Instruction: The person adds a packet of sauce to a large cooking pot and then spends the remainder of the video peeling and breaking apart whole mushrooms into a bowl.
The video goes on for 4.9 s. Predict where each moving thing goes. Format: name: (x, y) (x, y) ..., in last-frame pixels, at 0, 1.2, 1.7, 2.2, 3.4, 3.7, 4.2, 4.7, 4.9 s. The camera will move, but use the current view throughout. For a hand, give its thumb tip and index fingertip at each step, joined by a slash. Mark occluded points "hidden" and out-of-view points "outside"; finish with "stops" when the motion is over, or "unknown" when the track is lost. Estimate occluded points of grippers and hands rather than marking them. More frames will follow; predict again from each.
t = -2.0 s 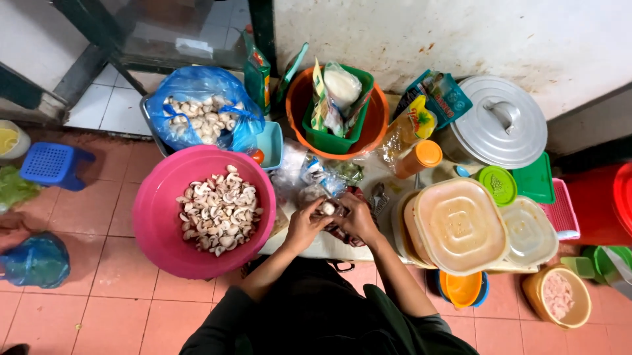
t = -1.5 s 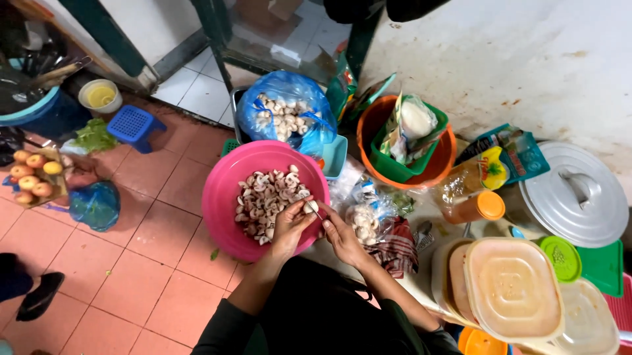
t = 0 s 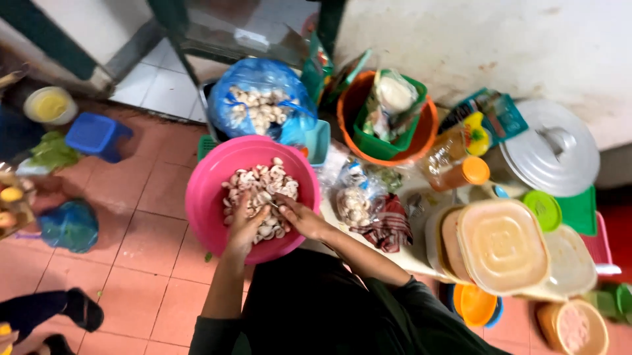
red-handled knife: (271, 202) hidden hidden hidden hidden (311, 204) (269, 213) stops
white mushroom: hidden hidden hidden hidden (353, 198) (296, 199) (269, 212) stops
left hand: (267, 207)/(253, 190) (352, 229)/(352, 215) (355, 226)/(332, 196) (350, 218)/(337, 192) (354, 206)/(349, 189) (296, 203)/(293, 189) (270, 217)/(266, 201) (264, 213)/(260, 198) (263, 213)/(260, 198)
right hand: (280, 209)/(274, 196) (360, 214)/(360, 199) (357, 218)/(358, 203) (366, 211)/(368, 198) (353, 211)/(359, 186) (321, 215)/(313, 194) (280, 222)/(271, 205) (276, 222)/(265, 205) (276, 217)/(267, 206)

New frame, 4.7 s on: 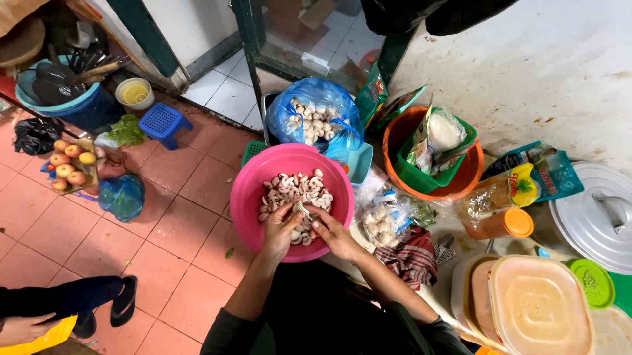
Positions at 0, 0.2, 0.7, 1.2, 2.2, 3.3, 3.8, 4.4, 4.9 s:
red-handled knife: (306, 212) (308, 210) (311, 205) (306, 211) hidden (337, 208) (303, 210) (293, 203) (291, 206)
white mushroom: hidden hidden hidden hidden hidden (329, 208) (303, 208) (292, 205) (288, 201)
left hand: (301, 214)/(300, 200) (301, 214)/(300, 200) (294, 208)/(290, 195) (297, 210)/(301, 198) (368, 247)/(367, 229) (333, 216)/(332, 204) (301, 217)/(301, 204) (294, 210)/(295, 199) (286, 205)/(287, 191)
right hand: (313, 222)/(306, 205) (313, 219)/(306, 207) (316, 215)/(314, 197) (308, 220)/(302, 200) (385, 231)/(388, 227) (350, 222)/(348, 202) (310, 216)/(306, 203) (299, 211)/(296, 195) (296, 212)/(291, 197)

